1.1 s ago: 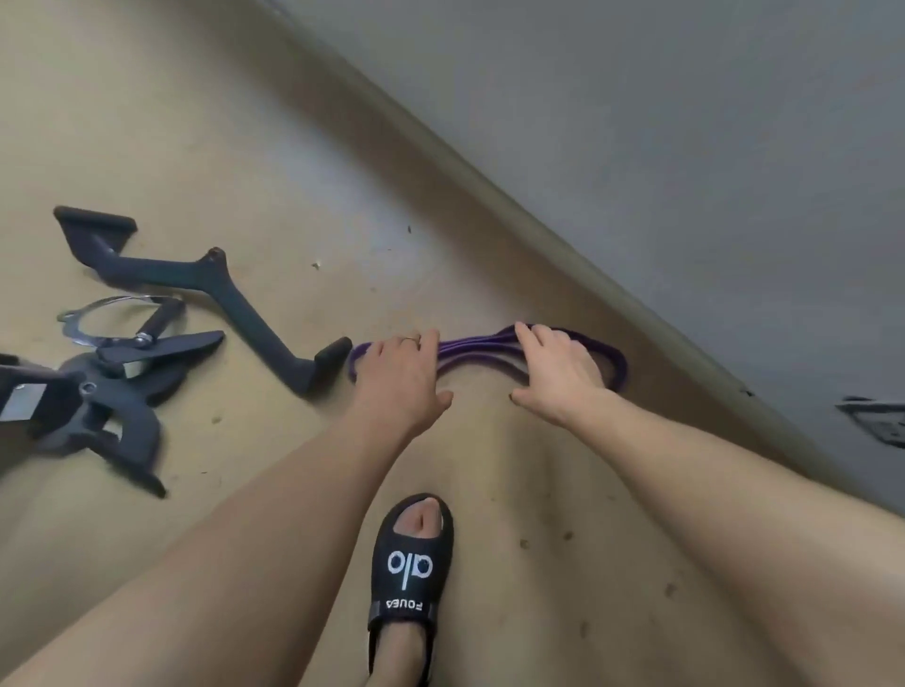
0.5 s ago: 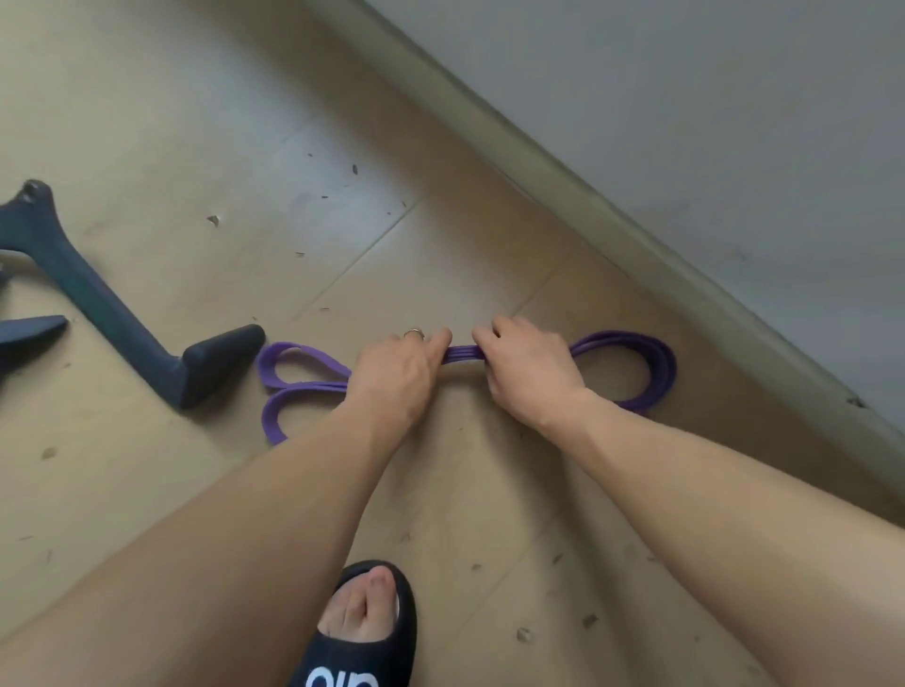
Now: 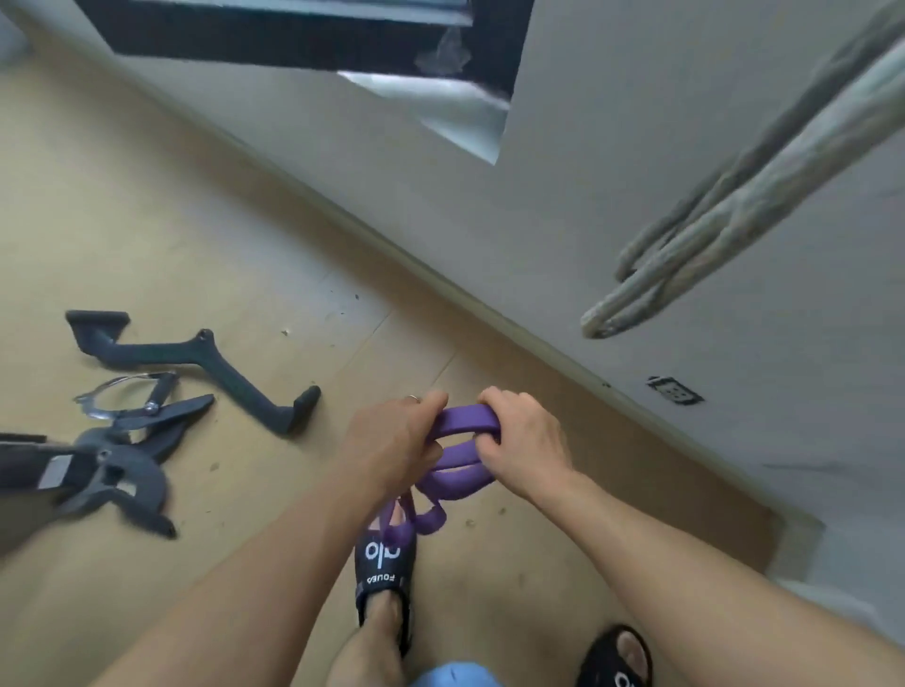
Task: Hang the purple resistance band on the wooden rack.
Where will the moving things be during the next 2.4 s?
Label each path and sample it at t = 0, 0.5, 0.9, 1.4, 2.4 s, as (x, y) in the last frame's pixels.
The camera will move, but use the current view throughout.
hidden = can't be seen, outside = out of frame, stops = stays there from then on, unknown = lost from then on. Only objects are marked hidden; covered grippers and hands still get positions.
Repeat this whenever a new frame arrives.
purple resistance band: (455, 441) outside hidden hidden hidden

